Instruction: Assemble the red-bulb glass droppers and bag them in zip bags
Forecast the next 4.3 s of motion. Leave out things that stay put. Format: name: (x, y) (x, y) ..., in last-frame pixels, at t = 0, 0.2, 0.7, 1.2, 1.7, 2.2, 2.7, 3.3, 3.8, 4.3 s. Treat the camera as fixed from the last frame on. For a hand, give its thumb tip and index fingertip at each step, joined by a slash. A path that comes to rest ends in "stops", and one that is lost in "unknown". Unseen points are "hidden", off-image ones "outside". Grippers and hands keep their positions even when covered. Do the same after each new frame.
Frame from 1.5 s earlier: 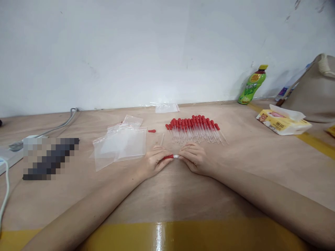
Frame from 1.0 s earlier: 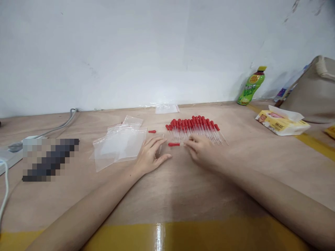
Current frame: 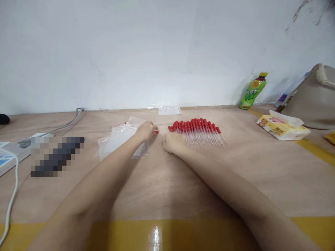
red rubber bulb: (157, 132) (157, 130) (164, 149) (167, 149) (170, 153) (169, 154) (169, 156) (170, 154) hidden hidden
clear glass dropper tube: (165, 140) (170, 141) (183, 146) (181, 150) (180, 154) (182, 153) (182, 156) (182, 153) hidden hidden
clear zip bag: (129, 142) (129, 142) (129, 142) (129, 142) (129, 142) (129, 142) (129, 142) (129, 142) (129, 142) (136, 141)
left hand: (155, 132)/(158, 131) (157, 131)/(159, 131) (169, 152)/(168, 153) (170, 152)/(170, 147) (171, 156)/(173, 155) (172, 158)/(173, 154) (174, 159)/(174, 157) (171, 155)/(170, 146) (154, 146)/(147, 140) (141, 147)/(146, 140)
right hand: (162, 141)/(168, 140) (170, 145)/(173, 143) (186, 151)/(181, 148) (183, 154)/(179, 151) (183, 156)/(177, 155) (186, 155)/(182, 152) (185, 155)/(183, 158) (185, 153)/(185, 156) (194, 129)/(196, 134) (190, 132)/(194, 138)

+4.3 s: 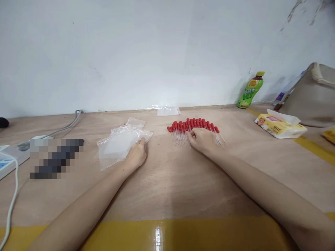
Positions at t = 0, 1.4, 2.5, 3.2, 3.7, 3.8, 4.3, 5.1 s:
clear zip bag: (135, 142) (168, 162) (168, 160) (172, 158) (172, 159) (171, 160) (171, 161) (172, 157)
red-bulb glass dropper: hidden (171, 135) (168, 135) (205, 141) (179, 159) (179, 161) (179, 163) (172, 164)
left hand: (140, 148)/(146, 141) (164, 183)/(173, 162) (170, 130)/(166, 136) (170, 166)/(175, 152) (170, 170)/(174, 153) (170, 170)/(175, 154) (171, 171)/(176, 154) (163, 168)/(168, 161)
right hand: (189, 132)/(193, 138) (193, 183)/(178, 169) (191, 163)/(194, 163) (208, 136)/(208, 132) (193, 154)/(188, 151) (192, 158)/(187, 154) (192, 162)/(191, 158) (187, 161)/(191, 169)

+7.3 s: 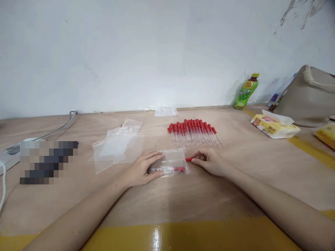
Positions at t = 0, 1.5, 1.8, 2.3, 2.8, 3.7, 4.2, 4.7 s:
red-bulb glass dropper: (178, 161) (170, 168) stops
red-bulb glass dropper: hidden (189, 127) (199, 135) (181, 158) (180, 162) (169, 166) stops
red-bulb glass dropper: hidden hidden hidden hidden hidden hidden (183, 130) (199, 140)
left hand: (163, 174)/(167, 156) (163, 175)/(165, 158) (163, 175)/(166, 156) (162, 174)/(165, 155) (164, 175)/(167, 156) (164, 176)/(161, 166) (164, 176)/(158, 169) (164, 176)/(166, 158)
right hand: (193, 159)/(193, 160) (188, 112)/(188, 115) (211, 120)/(210, 125) (193, 151)/(194, 151) (193, 159)/(190, 159) (185, 127)/(184, 126) (180, 125)/(181, 125) (206, 127)/(208, 127)

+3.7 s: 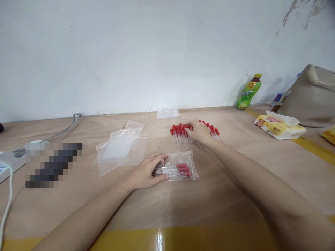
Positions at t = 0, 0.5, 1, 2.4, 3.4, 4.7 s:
red-bulb glass dropper: hidden (186, 132) (203, 141) (172, 165) stops
red-bulb glass dropper: hidden hidden hidden hidden (194, 127) (190, 156)
left hand: (168, 178)/(165, 168) (168, 178)/(162, 171) (168, 178)/(169, 160) (168, 178)/(171, 156) (168, 180)/(172, 160) (168, 179)/(172, 157)
right hand: (188, 128)/(187, 127) (183, 126)/(183, 126) (209, 128)/(212, 128) (193, 175)/(188, 165) (189, 123)/(189, 123) (200, 152)/(203, 150)

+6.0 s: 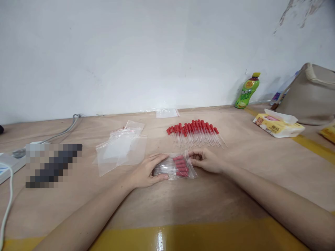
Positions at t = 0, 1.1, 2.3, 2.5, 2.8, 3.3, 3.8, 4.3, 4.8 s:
clear zip bag: (175, 166) (168, 168) (151, 138) stops
red-bulb glass dropper: (173, 174) hidden (144, 139) stops
red-bulb glass dropper: (173, 170) hidden (147, 139) stops
red-bulb glass dropper: (172, 167) hidden (150, 138) stops
red-bulb glass dropper: (171, 163) hidden (153, 138) stops
red-bulb glass dropper: (170, 160) hidden (155, 137) stops
clear zip bag: (131, 150) (131, 150) (127, 144) (123, 130) (150, 169) (152, 169) (156, 169) (164, 165) (165, 163)
red-bulb glass dropper: hidden hidden hidden hidden hidden (169, 135) (188, 146) (191, 151) (178, 166)
right hand: (188, 163)/(185, 162) (185, 175)/(178, 165) (188, 163)/(187, 162) (187, 160)/(187, 161) (181, 142)/(180, 145) (169, 134)/(170, 134) (185, 142)/(188, 131) (194, 143)/(196, 140) (187, 168)/(185, 163)

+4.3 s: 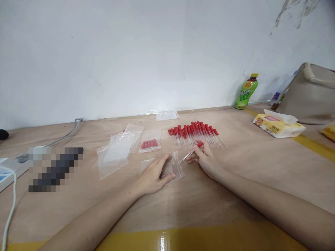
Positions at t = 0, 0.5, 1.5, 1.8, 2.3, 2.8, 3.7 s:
clear zip bag: (163, 167) (164, 166) (169, 168) (169, 168) (170, 169) stops
red-bulb glass dropper: (191, 153) (178, 168) (174, 170) (170, 173) (171, 177) stops
left hand: (173, 176)/(172, 155) (175, 172)/(176, 153) (166, 185)/(171, 164) (166, 185)/(171, 163) (167, 187)/(171, 163) (164, 181)/(174, 170) (164, 182)/(174, 170)
right hand: (193, 145)/(196, 142) (187, 171)/(185, 166) (185, 168)/(180, 164) (183, 171)/(180, 153) (184, 170)/(189, 168) (179, 139)/(180, 140) (178, 132)/(180, 138)

